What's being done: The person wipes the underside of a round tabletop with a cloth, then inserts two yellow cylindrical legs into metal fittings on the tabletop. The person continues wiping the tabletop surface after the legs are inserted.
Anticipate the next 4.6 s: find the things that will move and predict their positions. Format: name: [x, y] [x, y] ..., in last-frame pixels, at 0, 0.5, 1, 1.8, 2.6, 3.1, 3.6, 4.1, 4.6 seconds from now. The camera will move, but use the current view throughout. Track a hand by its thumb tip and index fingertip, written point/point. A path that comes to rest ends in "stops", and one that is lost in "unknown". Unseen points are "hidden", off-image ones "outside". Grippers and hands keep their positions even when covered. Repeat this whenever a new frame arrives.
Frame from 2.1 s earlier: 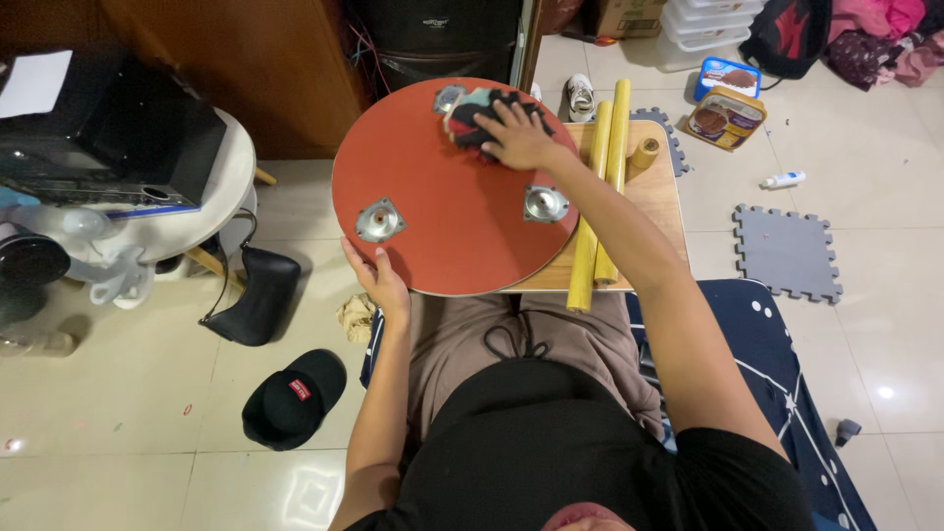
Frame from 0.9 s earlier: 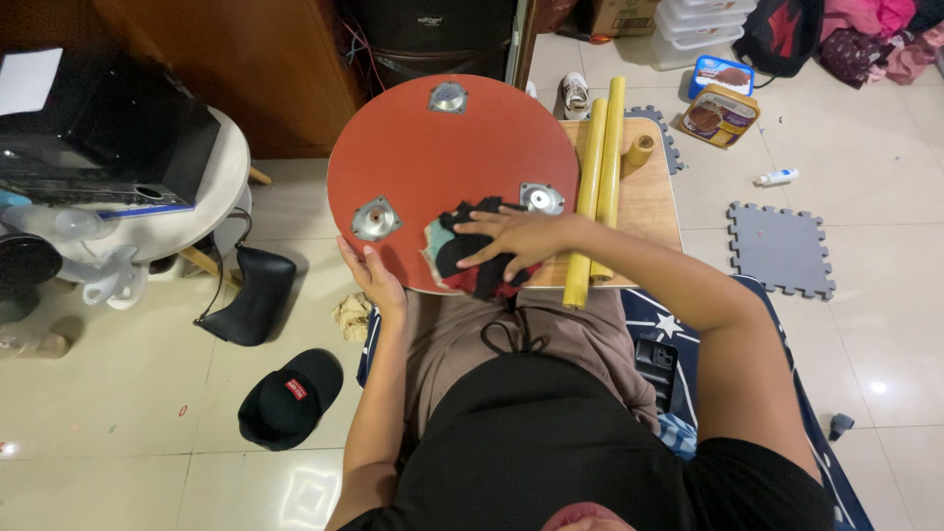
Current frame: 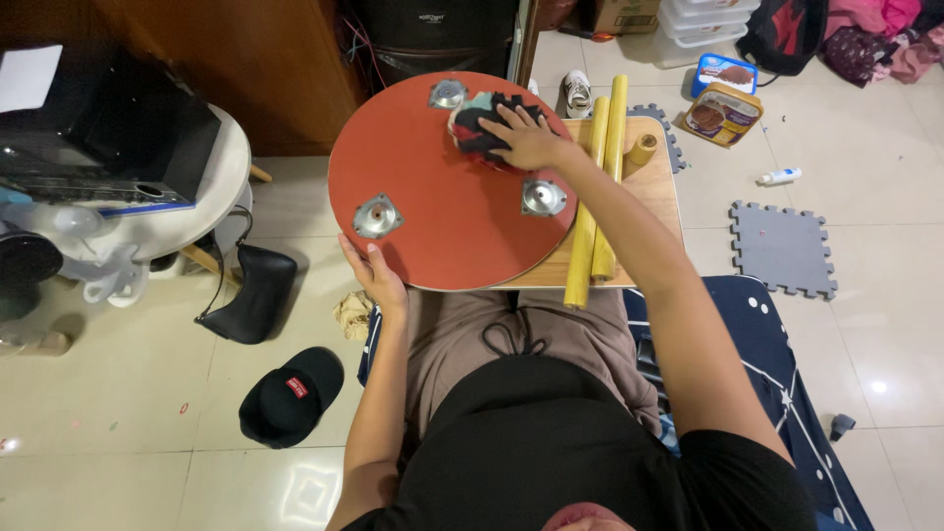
black, red and teal cloth: [491, 127] [401, 154] [352, 164] [427, 115] [488, 108] [506, 126] [413, 170] [360, 149] [411, 99]
right hand: [491, 156]/[480, 121] [396, 191]/[373, 164] [351, 198]/[324, 178] [423, 145]/[410, 116] [487, 142]/[477, 103] [501, 158]/[494, 118] [417, 202]/[397, 174] [373, 173]/[353, 166] [432, 126]/[402, 102]

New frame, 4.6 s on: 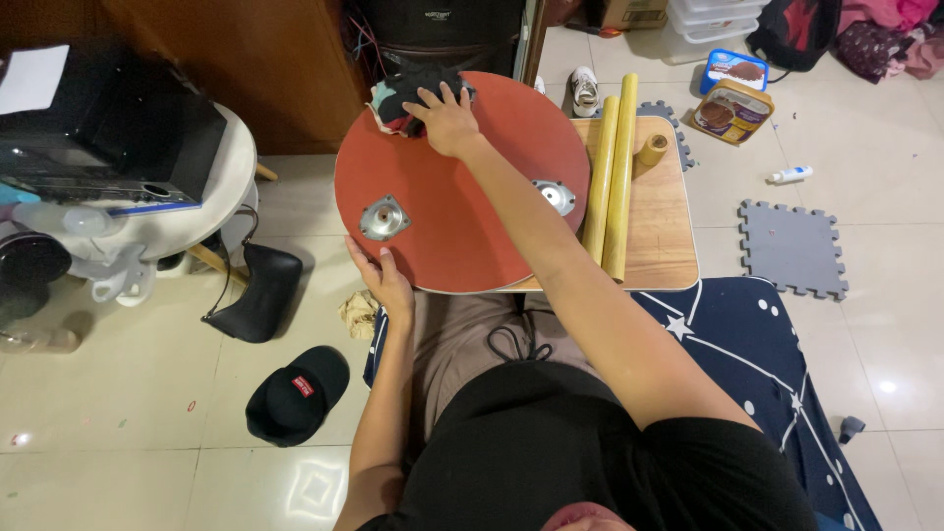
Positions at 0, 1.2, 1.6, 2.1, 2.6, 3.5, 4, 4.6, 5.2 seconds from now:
black, red and teal cloth: [416, 100] [461, 136] [518, 110] [505, 127] [467, 171] [501, 119] [416, 191] [486, 128] [445, 168]
right hand: [437, 127]/[407, 104] [460, 158]/[440, 135] [512, 127]/[503, 101] [496, 147]/[487, 119] [464, 204]/[440, 173] [483, 141]/[479, 106] [409, 225]/[385, 193] [471, 151]/[463, 118] [435, 200]/[421, 161]

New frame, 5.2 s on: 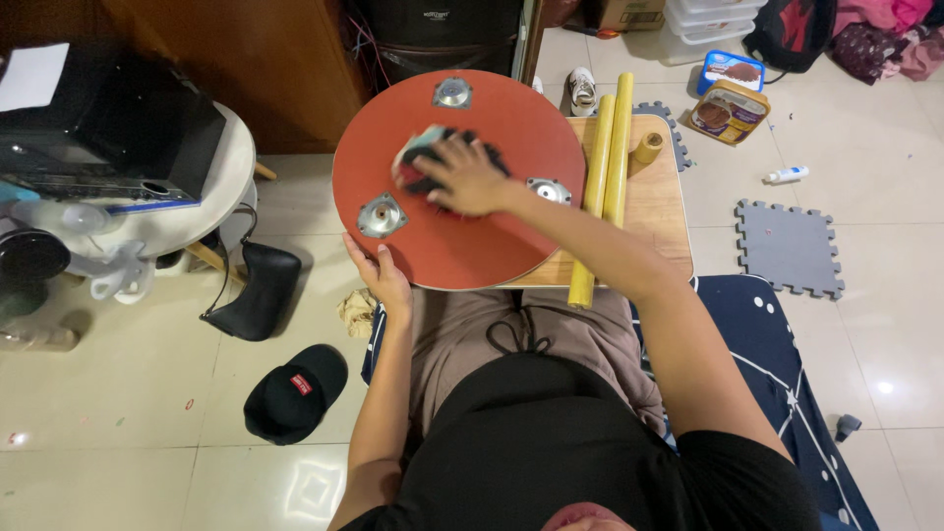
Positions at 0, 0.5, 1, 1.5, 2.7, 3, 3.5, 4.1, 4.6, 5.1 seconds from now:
black, red and teal cloth: [443, 167] [450, 179] [508, 127] [455, 218] [460, 151] [434, 205] [475, 240] [488, 194] [618, 144] [662, 210]
right hand: [433, 199]/[419, 160] [444, 212]/[424, 175] [491, 148]/[489, 111] [454, 255]/[430, 217] [444, 181]/[437, 139] [428, 243]/[407, 203] [486, 284]/[443, 253] [500, 207]/[473, 197] [610, 148]/[606, 118] [645, 204]/[666, 196]

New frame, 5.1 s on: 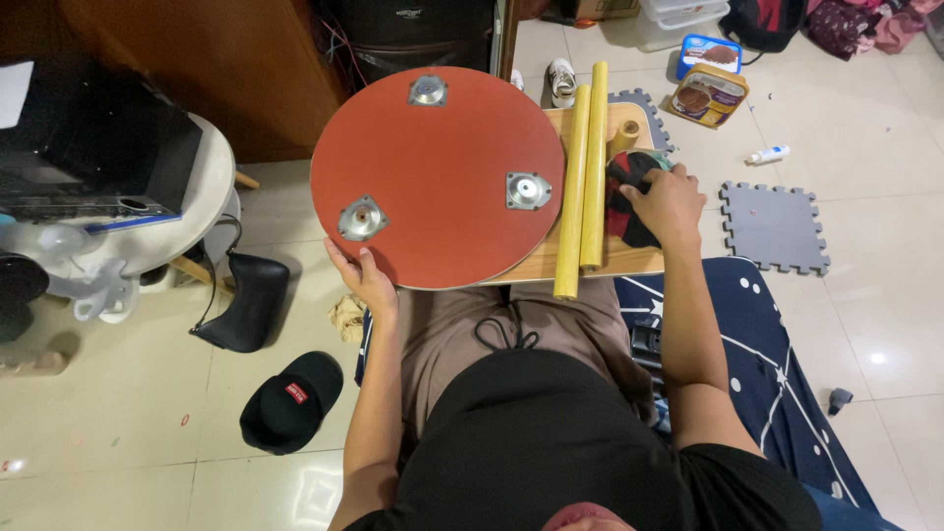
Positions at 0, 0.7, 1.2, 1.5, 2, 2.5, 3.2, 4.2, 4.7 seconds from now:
yellow cylindrical table leg: [624, 137] [617, 137] [578, 143] [546, 177] [534, 180] stops
left hand: [364, 250]/[328, 238] [365, 251]/[328, 238] [366, 251]/[329, 239] [366, 251]/[328, 238] [367, 251]/[329, 240] [367, 250]/[329, 239] [376, 251]/[336, 230] [541, 206]/[529, 168] [526, 202]/[528, 153]
right hand: [626, 191]/[646, 183] [620, 143]/[625, 112] [570, 162]/[579, 128] [556, 188]/[533, 166] [547, 190]/[530, 166] [526, 185]/[548, 169] [544, 197]/[518, 172] [543, 196]/[538, 174] [530, 188]/[536, 167]

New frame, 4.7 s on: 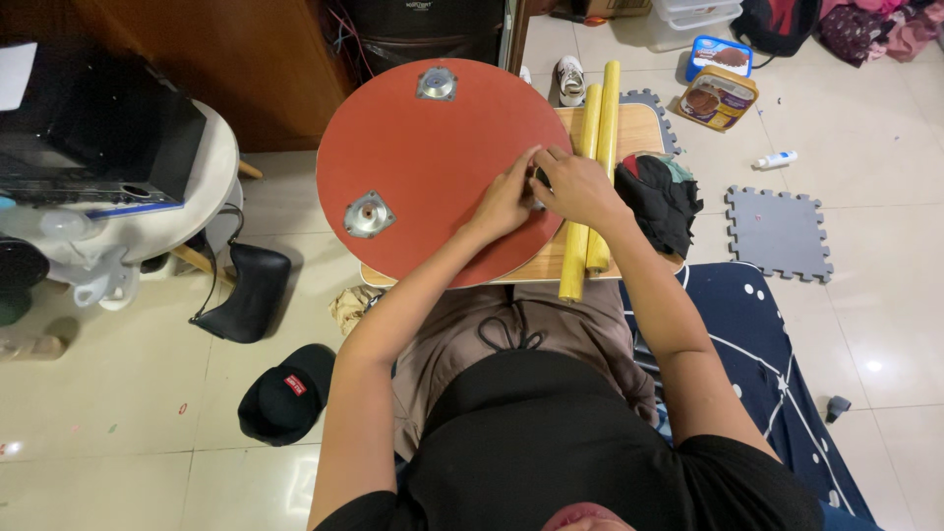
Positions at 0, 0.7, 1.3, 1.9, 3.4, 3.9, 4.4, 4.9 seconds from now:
right hand: [535, 184]/[542, 162] [533, 193]/[539, 164] [554, 195]/[530, 187] [545, 189]/[526, 171] [536, 179]/[539, 158] [552, 183]/[533, 168] [533, 169]/[552, 157] [555, 197]/[526, 171]

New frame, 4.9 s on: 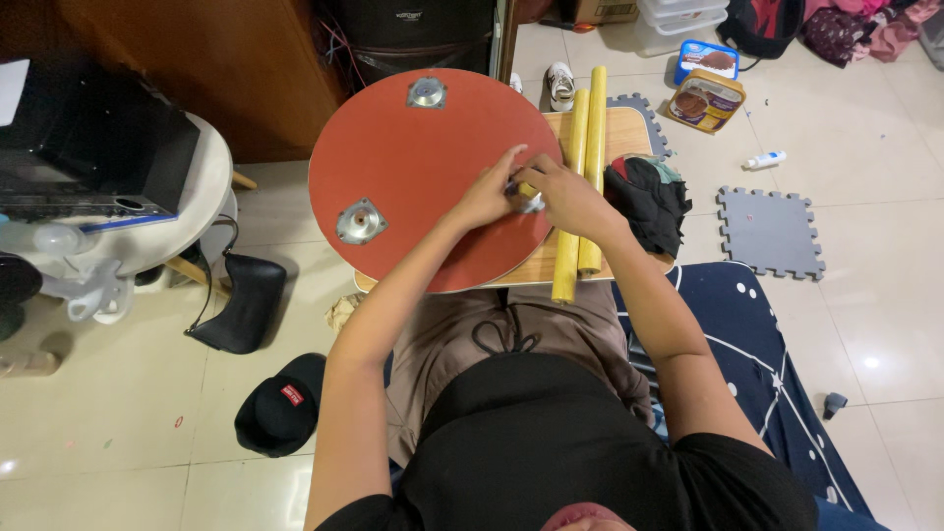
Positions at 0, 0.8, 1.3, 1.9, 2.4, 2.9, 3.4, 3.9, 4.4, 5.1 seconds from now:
left hand: [531, 204]/[524, 145] [529, 190]/[517, 138] [527, 201]/[520, 126] [534, 195]/[514, 140] [527, 196]/[520, 129] [536, 209]/[523, 159] [523, 193]/[518, 140] [530, 198]/[534, 142] [532, 223]/[511, 175] [383, 227]/[336, 209]
right hand: [547, 202]/[517, 177] [527, 169]/[550, 177] [546, 195]/[521, 185] [531, 165]/[545, 173] [554, 196]/[520, 182] [533, 186]/[540, 171] [535, 190]/[530, 165] [541, 193]/[522, 168] [547, 202]/[526, 168] [529, 196]/[529, 170]

